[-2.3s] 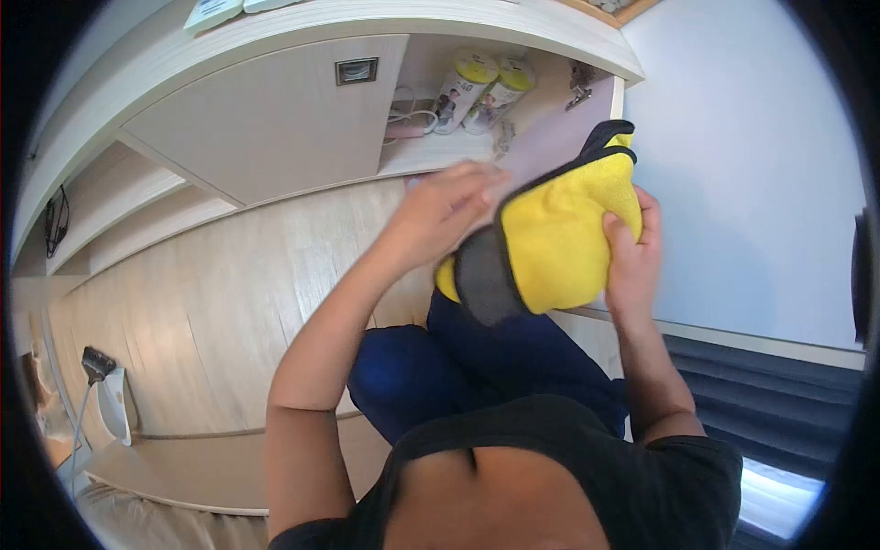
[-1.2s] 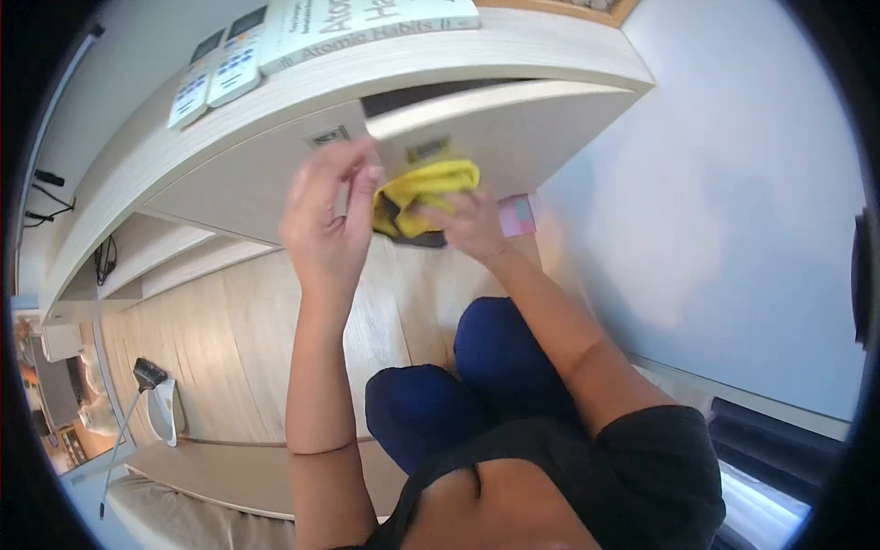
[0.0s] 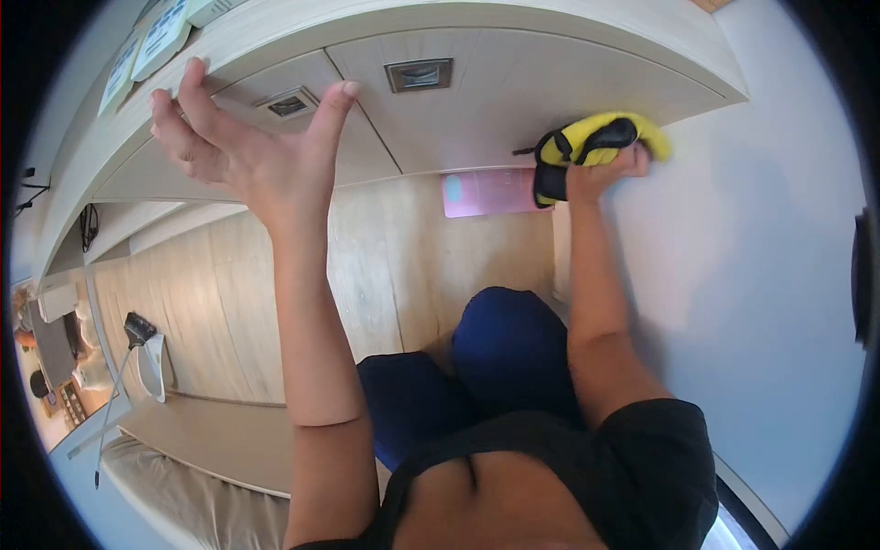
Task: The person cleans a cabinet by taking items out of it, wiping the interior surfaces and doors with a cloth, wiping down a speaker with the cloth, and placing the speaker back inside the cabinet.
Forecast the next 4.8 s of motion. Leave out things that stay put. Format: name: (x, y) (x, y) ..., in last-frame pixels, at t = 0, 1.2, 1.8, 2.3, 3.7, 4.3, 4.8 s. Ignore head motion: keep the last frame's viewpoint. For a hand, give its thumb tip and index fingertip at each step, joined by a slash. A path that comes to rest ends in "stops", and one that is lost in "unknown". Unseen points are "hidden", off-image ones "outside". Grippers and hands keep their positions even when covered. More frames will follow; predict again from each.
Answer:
yellow cleaning cloth with grey trim: (594, 144) (279, 210) (275, 222) (327, 217) (134, 525) hidden hidden
left hand: (359, 87)/(198, 60) (343, 108)/(205, 69) (339, 111)/(202, 69) (340, 111)/(199, 70) (126, 539)/(145, 516) unknown
right hand: (587, 132)/(624, 134) (301, 216)/(278, 211) (283, 221)/(267, 212) (330, 209)/(330, 205) (97, 508)/(99, 467) unknown

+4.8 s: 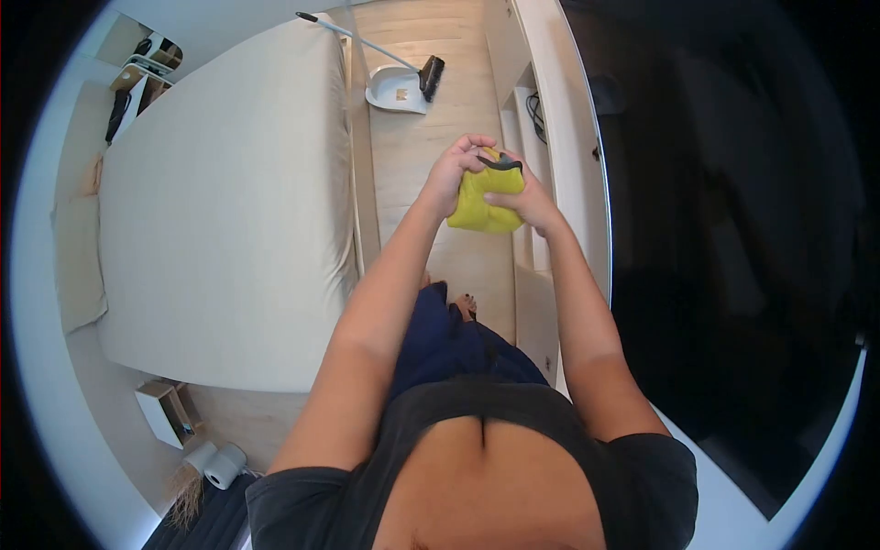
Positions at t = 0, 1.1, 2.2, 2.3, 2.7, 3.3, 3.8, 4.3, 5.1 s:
yellow cleaning cloth with grey trim: (485, 195) (425, 7) outside outside outside outside outside outside (551, 8)
broom and white dustpan set: (400, 85) (397, 77) outside outside outside outside stops
left hand: (482, 167)/(491, 143) (353, 9)/(315, 21) outside outside outside outside outside outside outside
right hand: (484, 200)/(498, 152) (424, 4)/outside outside outside outside outside outside outside (551, 8)/(563, 10)

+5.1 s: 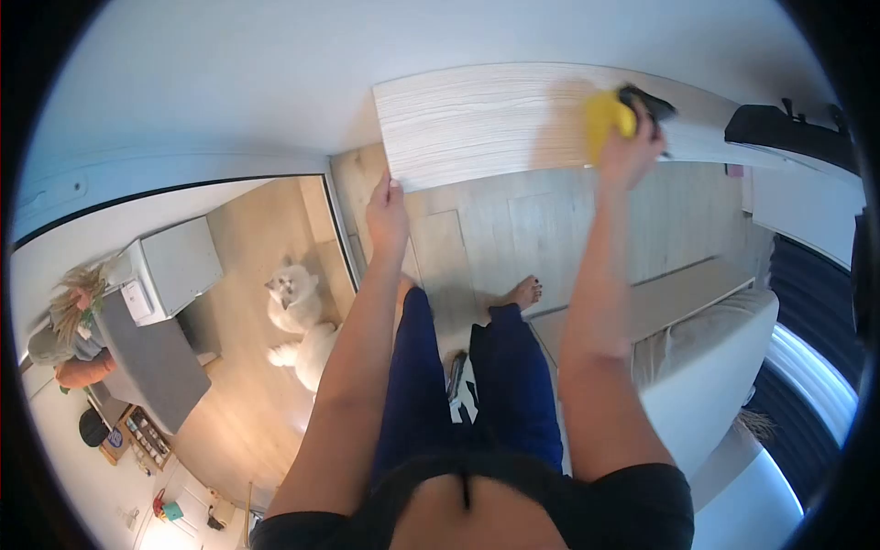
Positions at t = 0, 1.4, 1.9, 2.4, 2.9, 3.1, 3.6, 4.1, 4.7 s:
yellow cleaning cloth with grey trim: (616, 121) (560, 182) (612, 264) (583, 241) (558, 186) (556, 180) (584, 201) (613, 206) (573, 216)
light wood cabinet door with bluish inner face: hidden (466, 166) (483, 175) (436, 247) (388, 235) (401, 238) (387, 225) (386, 230) (396, 222)
light wood cabinet door with pinkish inner face: hidden (620, 160) (627, 211) (646, 217) stops
left hand: (396, 180)/(388, 170) (548, 189)/(549, 162) (556, 235)/(555, 214) (476, 326)/(471, 296) (367, 338)/(384, 307) (398, 331)/(401, 298) (366, 317)/(384, 302) (385, 326)/(402, 328) (394, 341)/(388, 330)
right hand: (616, 120)/(638, 102) (563, 198)/(587, 165) (612, 264)/(628, 256) (576, 253)/(592, 239) (540, 204)/(556, 177) (531, 204)/(546, 171) (564, 214)/(570, 195) (597, 232)/(610, 215) (562, 250)/(569, 236)

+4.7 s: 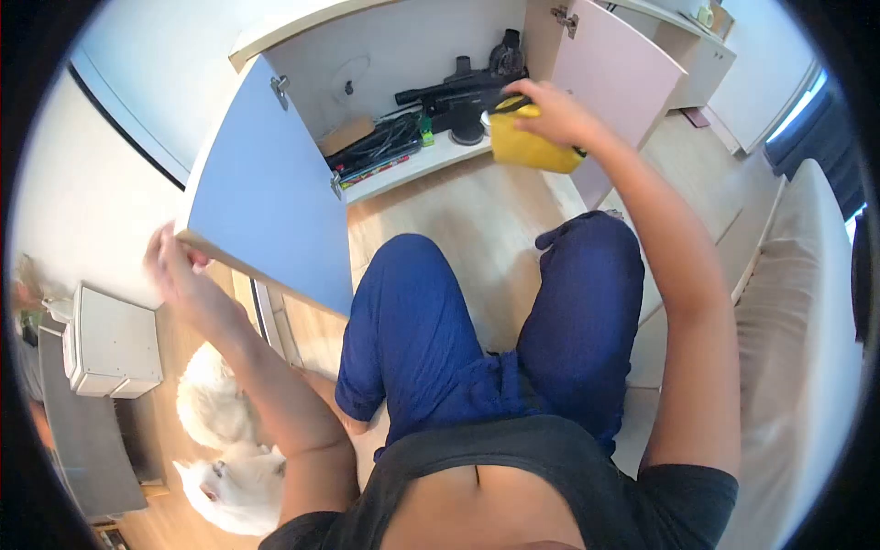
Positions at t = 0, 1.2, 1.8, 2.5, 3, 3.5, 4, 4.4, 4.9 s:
yellow cleaning cloth with grey trim: (532, 137) (490, 215) (490, 38) outside stops
light wood cabinet door with bluish inner face: (275, 192) (256, 194) stops
acrylic lamp with wooden base and white cord: (346, 135) (346, 135) (346, 135) (346, 135) (343, 135) (341, 134) (351, 119) (397, 110) (287, 4)
left hand: (164, 242)/(167, 227) (476, 203)/(468, 178) (443, 161)/(443, 159) (372, 146)/(360, 146) (357, 151)/(344, 151) (356, 145)/(342, 145) (352, 149)/(336, 147) (376, 150)/(351, 119) (352, 103)/(334, 77)
right hand: (517, 123)/(509, 93) (474, 198)/(468, 195) (502, 31)/(496, 8) (395, 44)/(408, 24) (358, 137)/(362, 111) (356, 139)/(356, 112) (370, 121)/(368, 106) (424, 115)/(415, 94) outside

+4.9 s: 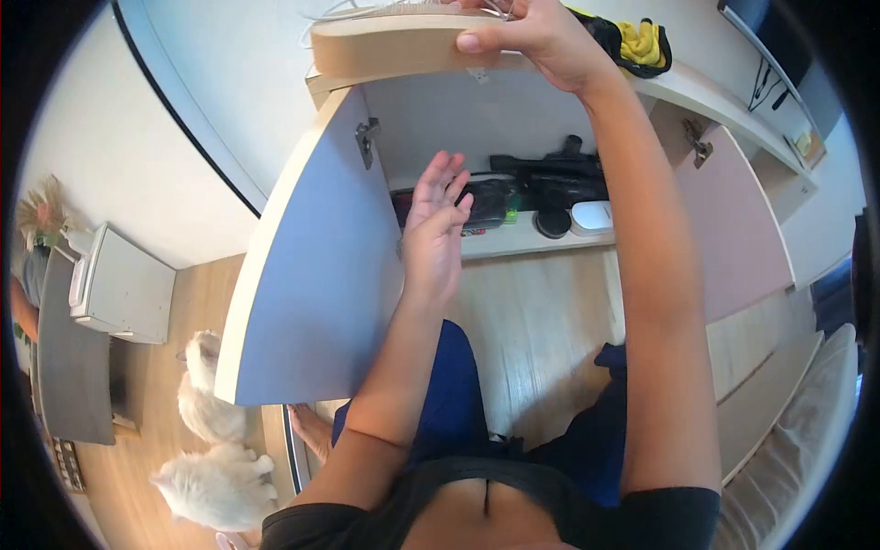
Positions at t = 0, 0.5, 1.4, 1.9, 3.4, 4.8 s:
acrylic lamp with wooden base and white cord: (413, 44) (402, 32) (346, 64) hidden hidden hidden
black and pink hair straightener with cord: (481, 199) (481, 199) (481, 199) (481, 199) (449, 186) (535, 363)
left hand: (460, 210)/(443, 155) (469, 214)/(470, 175) (428, 201)/(429, 189) (462, 241)/(456, 232) (448, 253)/(454, 246) (454, 256)/(465, 249)
right hand: (465, 45)/(465, 12) (427, 24)/(442, 2) (471, 72)/(490, 9) (520, 243)/(519, 237) (497, 207)/(480, 175) (571, 366)/(549, 344)

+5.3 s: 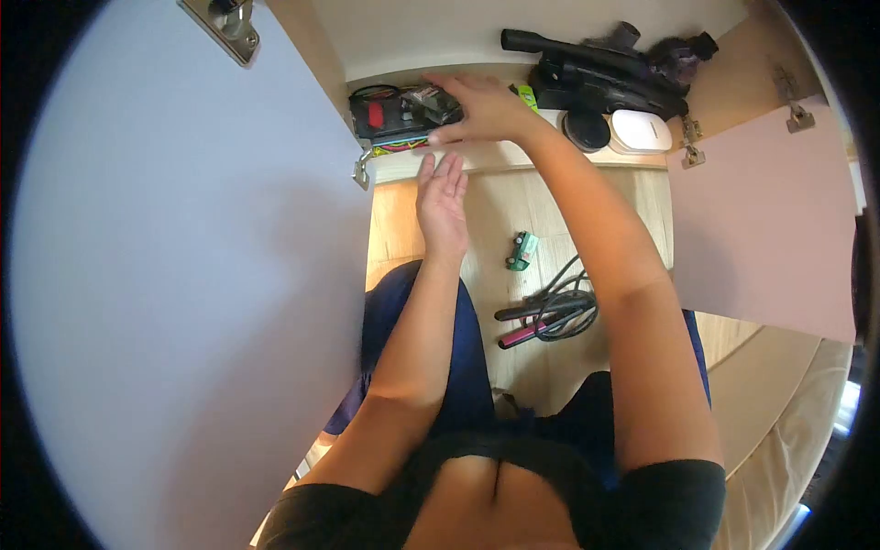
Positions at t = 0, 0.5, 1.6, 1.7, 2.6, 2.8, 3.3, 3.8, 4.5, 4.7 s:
stack of black gadget and colorful boxes: (410, 113) (417, 109) (498, 185) (512, 228) (490, 208) (488, 212) (509, 248) stops
lime green toy bus: (525, 98) (525, 98) (525, 98) (525, 98) (525, 98) (525, 98) (509, 105) (568, 281) stops
round black container: (586, 131) (586, 131) (586, 131) (586, 131) (586, 131) (586, 131) (586, 131) (586, 131) (582, 128) (580, 165)
left hand: (440, 172)/(433, 153) (438, 143)/(433, 131) (409, 146)/(427, 138) (414, 151)/(435, 147) (469, 190)/(464, 168) (481, 201)/(473, 171) (483, 250)/(505, 223) (515, 248)/(527, 213) (523, 244)/(533, 212) (523, 244)/(531, 213)
right hand: (438, 138)/(429, 76) (450, 115)/(426, 67) (566, 193)/(531, 181) (568, 231)/(533, 231) (501, 249)/(477, 215) (508, 231)/(502, 200) (519, 117)/(526, 98) (580, 294)/(565, 273) (571, 142)/(598, 119) (577, 188)/(593, 152)

